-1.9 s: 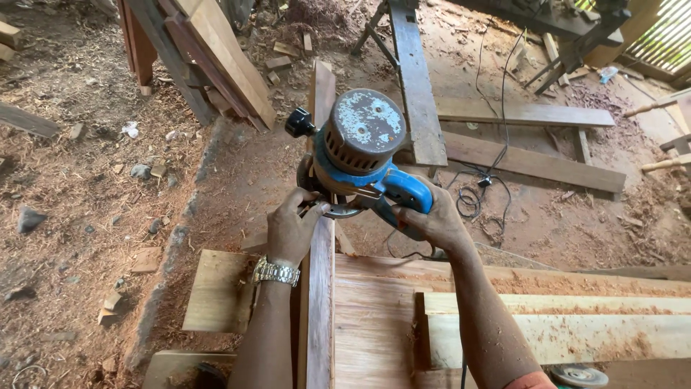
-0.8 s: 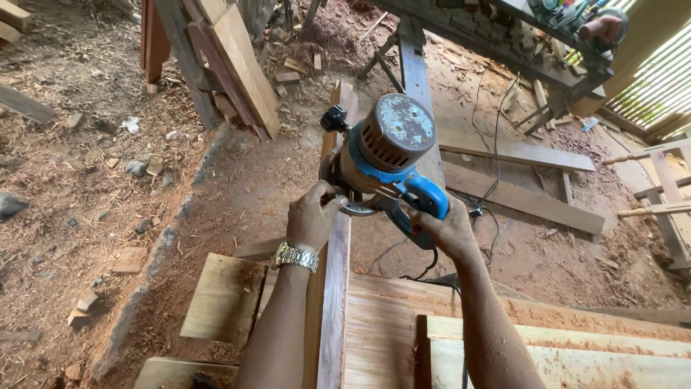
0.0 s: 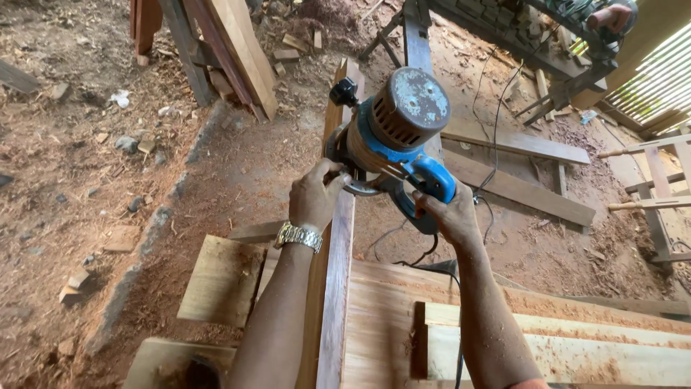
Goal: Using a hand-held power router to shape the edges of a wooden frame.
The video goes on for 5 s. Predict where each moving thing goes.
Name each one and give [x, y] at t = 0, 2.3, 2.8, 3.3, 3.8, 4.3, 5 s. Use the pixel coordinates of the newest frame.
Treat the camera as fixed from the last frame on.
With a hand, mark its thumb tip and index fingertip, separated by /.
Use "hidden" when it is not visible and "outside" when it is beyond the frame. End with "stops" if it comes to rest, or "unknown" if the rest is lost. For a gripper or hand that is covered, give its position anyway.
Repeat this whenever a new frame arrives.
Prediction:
blue hand-held power router: [391, 143] [430, 193] [406, 154] [398, 148] stops
left hand: [348, 179]/[339, 172] outside [365, 191]/[341, 149] [354, 161]/[347, 153] [350, 156]/[346, 149] [348, 157]/[342, 150] [349, 159]/[343, 154]
right hand: [418, 195]/[419, 177] [428, 264]/[443, 240] [404, 210]/[415, 193] [402, 207]/[412, 185] [397, 203]/[407, 180] [396, 204]/[406, 181] [390, 214]/[401, 194]

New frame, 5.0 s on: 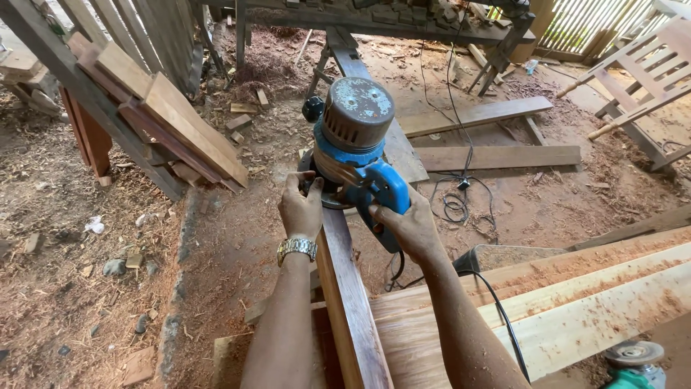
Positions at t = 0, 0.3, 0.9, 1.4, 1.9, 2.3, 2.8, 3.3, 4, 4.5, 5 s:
blue hand-held power router: [351, 149] [352, 151] [352, 154] [355, 153] [356, 156] [356, 156] [359, 160] [361, 164] [364, 166] stops
left hand: [318, 179]/[311, 177] [319, 180]/[312, 177] [321, 181]/[312, 179] [322, 182]/[314, 178] [325, 185]/[316, 182] [323, 186]/[315, 182] [326, 190]/[317, 185] [326, 193]/[318, 187] [329, 195]/[319, 190] [327, 197]/[319, 192] [329, 200]/[320, 196]
right hand: [372, 211]/[375, 189] [374, 211]/[377, 185] [378, 215]/[378, 184] [378, 215]/[378, 187] [380, 219]/[381, 184] [379, 218]/[382, 191] [382, 222]/[386, 201] [381, 226]/[386, 202] [384, 229]/[390, 198] [385, 233]/[392, 208] [385, 235]/[391, 205]

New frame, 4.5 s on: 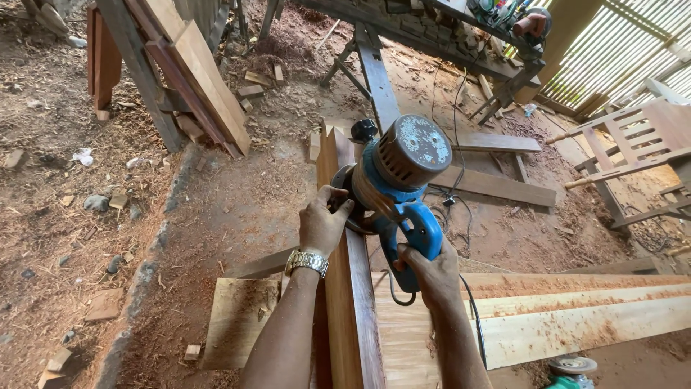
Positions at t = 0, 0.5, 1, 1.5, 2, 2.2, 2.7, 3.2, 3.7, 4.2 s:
blue hand-held power router: [395, 183] [395, 185] [396, 187] [396, 188] [396, 190] [396, 192] [396, 196] [397, 206] [402, 221] [401, 216]
left hand: [351, 201]/[344, 193] [352, 204]/[343, 197] [351, 206]/[343, 199] [350, 207]/[343, 201] [350, 210]/[344, 204] [350, 212]/[343, 206] [351, 215]/[343, 208] [350, 226]/[344, 219] [353, 239]/[347, 231] [353, 236]/[346, 227]
right hand: [402, 249]/[411, 227] [402, 251]/[412, 224] [403, 254]/[410, 224] [401, 255]/[410, 223] [402, 258]/[410, 228] [402, 261]/[413, 233] [402, 264]/[412, 236] [404, 279]/[415, 253] [411, 295]/[422, 263] [412, 292]/[421, 261]

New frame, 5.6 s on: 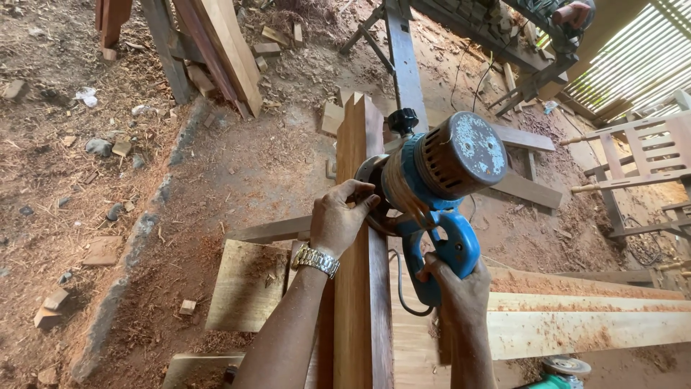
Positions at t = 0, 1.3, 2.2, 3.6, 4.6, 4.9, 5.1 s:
blue hand-held power router: [431, 184] [431, 163] [430, 154] [434, 143] [433, 128] [432, 124] [432, 123]
left hand: [378, 198]/[371, 188] [379, 178]/[372, 169] [378, 170]/[372, 163] [381, 159]/[375, 152] [381, 147]/[375, 139] [381, 143]/[376, 136] [380, 141]/[375, 135]
right hand: [431, 258]/[441, 238] [429, 236]/[439, 213] [428, 224]/[441, 196] [432, 213]/[442, 191] [431, 198]/[439, 187] [429, 194]/[445, 165] [428, 193]/[442, 166]

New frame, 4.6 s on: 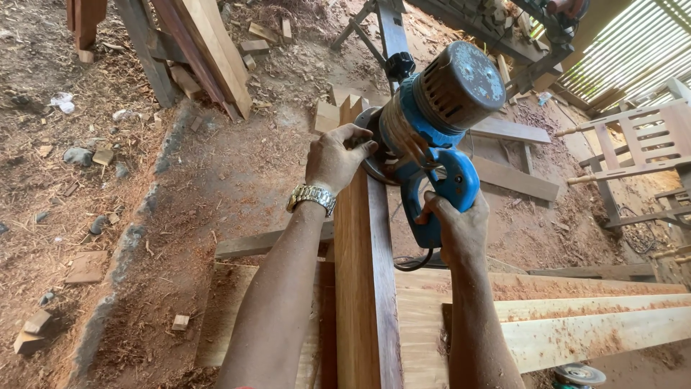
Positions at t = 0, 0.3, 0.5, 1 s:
right hand: [429, 194]/[437, 183] [427, 191]/[442, 159] [426, 189]/[439, 161] [424, 188]/[435, 163]

